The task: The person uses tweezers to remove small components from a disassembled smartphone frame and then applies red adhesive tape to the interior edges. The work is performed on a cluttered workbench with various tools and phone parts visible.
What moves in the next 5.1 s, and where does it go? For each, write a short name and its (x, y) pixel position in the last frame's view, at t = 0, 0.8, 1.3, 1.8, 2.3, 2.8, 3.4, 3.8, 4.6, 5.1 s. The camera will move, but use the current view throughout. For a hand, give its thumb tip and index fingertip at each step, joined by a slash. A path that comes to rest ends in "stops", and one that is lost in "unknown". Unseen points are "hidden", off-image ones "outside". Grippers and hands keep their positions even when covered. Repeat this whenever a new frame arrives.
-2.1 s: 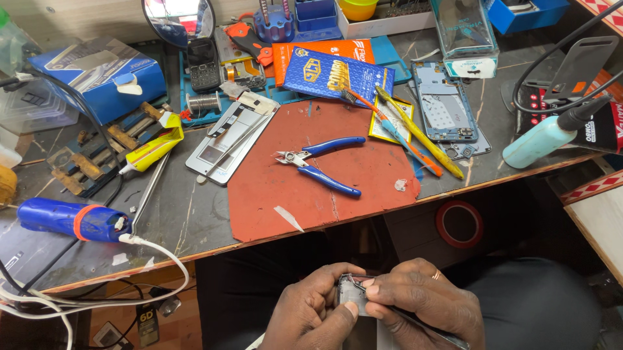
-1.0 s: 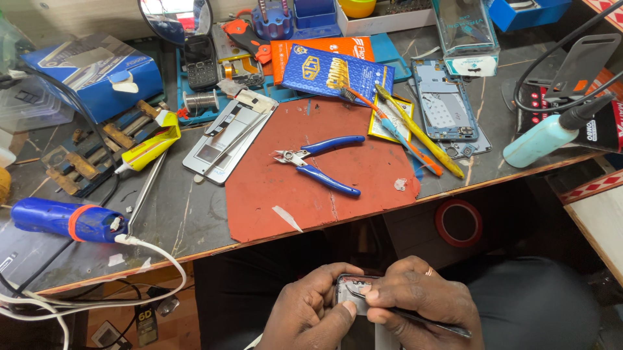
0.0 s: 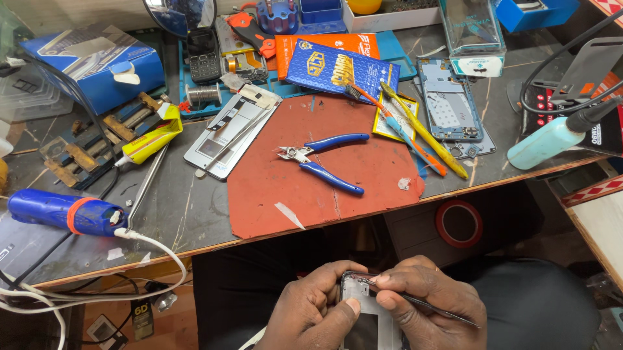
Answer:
grey and black smartphone frame: (369, 313) (361, 322) (358, 324) (354, 323) (355, 325) (358, 323) (357, 325) (356, 327) (356, 324) (365, 324)
black curved tweezers: (417, 302) (407, 330) (402, 339) (403, 331) (408, 334) (413, 330) (413, 332) (409, 333) (401, 327) (406, 313)
left hand: (352, 305)/(363, 279) (349, 298)/(358, 296) (345, 295)/(354, 293) (335, 298)/(352, 295) (333, 299)/(355, 293) (336, 295)/(356, 295) (336, 301)/(359, 296) (344, 295)/(359, 298) (341, 301)/(362, 288) (337, 299)/(362, 289)
right hand: (383, 296)/(383, 279) (379, 322)/(387, 302) (366, 330)/(380, 312) (374, 327)/(382, 308) (378, 332)/(386, 312) (384, 327)/(390, 310) (382, 328)/(388, 307) (381, 329)/(388, 308) (374, 323)/(383, 299) (393, 319)/(404, 302)

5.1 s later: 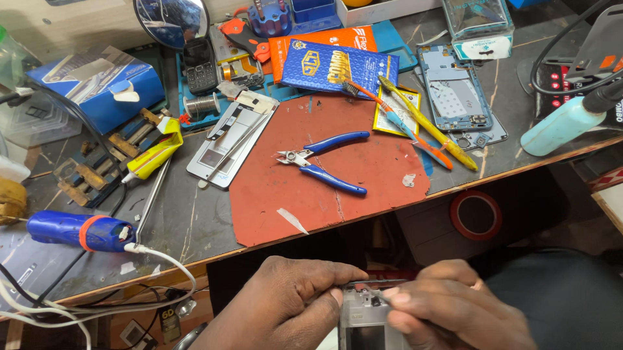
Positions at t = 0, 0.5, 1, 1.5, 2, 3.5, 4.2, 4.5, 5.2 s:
grey and black smartphone frame: (368, 321) (372, 319) (378, 310) (381, 309) (383, 315) (378, 321) (390, 320) (382, 316) (377, 303)
black curved tweezers: (409, 309) (436, 300) (459, 292) (462, 293) (480, 288) (454, 301) (456, 299) (479, 289) (465, 266)
small strip of red tape: (366, 288) (389, 265) (406, 248) (408, 248) (404, 259) (394, 270) (397, 266) (401, 263) (400, 244)
left hand: (338, 297)/(365, 285) (335, 300)/(358, 295) (354, 298)/(359, 245) (355, 291)/(354, 279) (353, 292)/(349, 286) (348, 293)/(360, 269) (372, 291)/(359, 291) (358, 278)/(355, 286) (341, 287)/(351, 280)
right hand: (396, 315)/(407, 298) (529, 276)/(537, 248) (416, 292)/(410, 269) (418, 293)/(414, 267) (427, 280)/(421, 270) (409, 303)/(414, 290) (410, 296)/(410, 279) (433, 272)/(414, 269) (422, 254)/(418, 245)

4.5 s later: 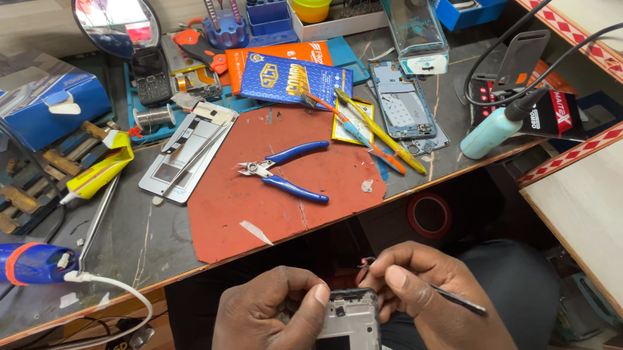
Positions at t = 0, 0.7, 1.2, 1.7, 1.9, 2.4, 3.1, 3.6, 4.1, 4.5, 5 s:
grey and black smartphone frame: (348, 324) (343, 312) (340, 301) (343, 300) (355, 300) (368, 320) (331, 323) (330, 338) (346, 314) (348, 308) (358, 292)
black curved tweezers: (433, 288) (421, 267) (423, 285) (417, 276) (422, 267) (411, 281) (427, 294) (425, 327) (456, 286) (438, 294) (446, 282)
small strip of red tape: (363, 269) (362, 251) hidden hidden hidden hidden (371, 278) (377, 288) (392, 260) (392, 249) (400, 236)
left hand: (322, 289)/(320, 297) (307, 299)/(317, 291) (299, 281)/(308, 276) (302, 294)/(310, 280) (299, 294)/(315, 281) (354, 278)/(345, 280) (286, 268)/(283, 278) outside/(316, 302) (305, 298)/(299, 301) (311, 297)/(304, 299) (303, 295)/(302, 298)
right hand: (392, 276)/(376, 275) (382, 259)/(378, 251) (377, 287)/(380, 271) (375, 265)/(364, 263) (381, 260)/(373, 257) (367, 287)/(356, 286) (382, 300)/(378, 293) (397, 324)/(393, 318) (419, 279)/(398, 270) (393, 277)/(392, 265) (413, 264)/(399, 245)

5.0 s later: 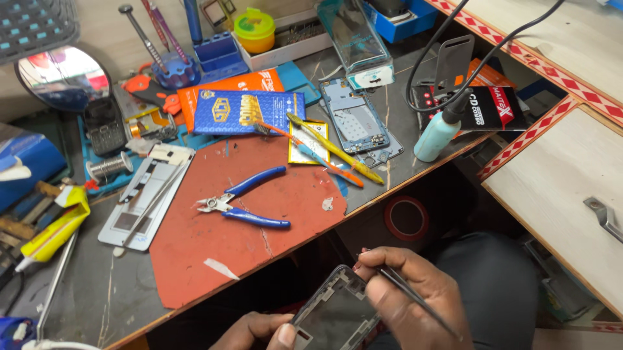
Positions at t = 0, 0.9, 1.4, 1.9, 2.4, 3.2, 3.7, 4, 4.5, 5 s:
grey and black smartphone frame: (335, 313) (354, 326) (346, 333) (342, 339) (345, 337) (354, 313) (337, 344) outside stops
black curved tweezers: (411, 293) (394, 326) (385, 329) (384, 335) (388, 331) (420, 292) (405, 331) (392, 348) outside (385, 345)
small strip of red tape: (363, 253) (358, 288) (348, 294) (348, 301) (355, 298) (380, 252) (371, 290) (360, 303) (354, 309) (354, 303)
left hand: (285, 323)/(286, 326) (350, 311)/(332, 306) (333, 311)/(316, 319) (335, 322)/(315, 331) (333, 328)/(328, 322) (335, 335)/(333, 306) outside/(315, 335) outside outside outside
right hand: (378, 279)/(364, 261) (363, 334)/(361, 310) (351, 333)/(348, 315) (352, 331)/(348, 321) (360, 324)/(360, 317) (389, 285)/(384, 265) (363, 322)/(374, 313) (359, 337)/(362, 326) (358, 347)/(359, 331) (359, 337)/(357, 322)

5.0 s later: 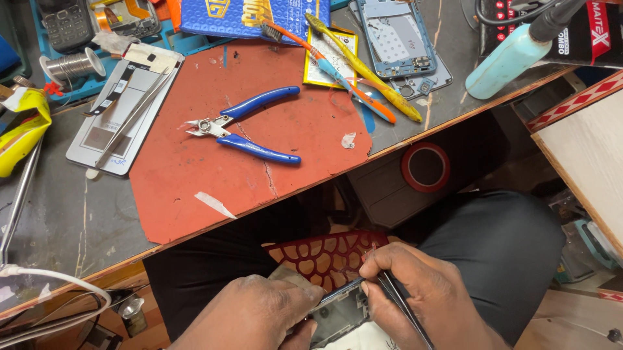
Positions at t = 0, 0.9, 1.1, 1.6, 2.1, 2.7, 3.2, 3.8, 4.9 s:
grey and black smartphone frame: (340, 311) (346, 310) (352, 315) (343, 313) (335, 286) (334, 298) (336, 312) (335, 298) (337, 268)
black curved tweezers: (400, 302) (430, 306) (433, 306) (399, 304) (413, 287) (400, 290) (377, 275) (394, 292) (426, 248)
left hand: (305, 334)/(315, 304) (317, 318)/(291, 314) (339, 309)/(322, 304) (333, 302)/(316, 297) (295, 270)/(286, 288) (219, 286)/(281, 231) (325, 307)/(315, 286) (307, 289)/(308, 266) (282, 237)/(293, 245)
right hand: (370, 291)/(370, 275) (375, 298)/(375, 283) (382, 300)/(380, 284) (354, 292)/(362, 273) (379, 287)/(372, 254) (371, 301)/(377, 273) (373, 319)/(370, 286) (355, 298)/(362, 276) (374, 242)/(349, 237)

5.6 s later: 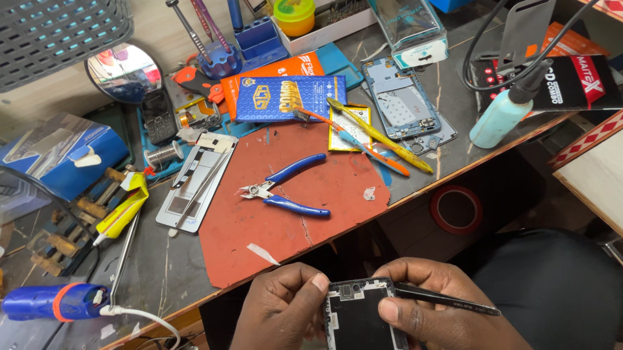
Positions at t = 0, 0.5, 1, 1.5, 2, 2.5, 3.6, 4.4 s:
grey and black smartphone frame: (362, 317) (362, 320) (360, 325) (365, 325) (366, 327) (381, 302) (348, 286) (366, 246)
black curved tweezers: (441, 298) (438, 299) (439, 309) (445, 303) (443, 301) (455, 267) (446, 294) (474, 314)
left hand: (320, 278)/(326, 295) (323, 280)/(329, 301) (331, 289)/(332, 302) (314, 282)/(335, 308) (325, 289)/(335, 305) (345, 329)/(350, 325) (313, 300)/(330, 296) (337, 337)/(328, 276)
right hand: (385, 302)/(370, 293) (387, 299)/(375, 293) (382, 313)/(373, 302) (387, 306)/(375, 297) (391, 301)/(377, 298) (421, 256)/(387, 250) (420, 298)/(391, 285) (413, 316)/(403, 298)

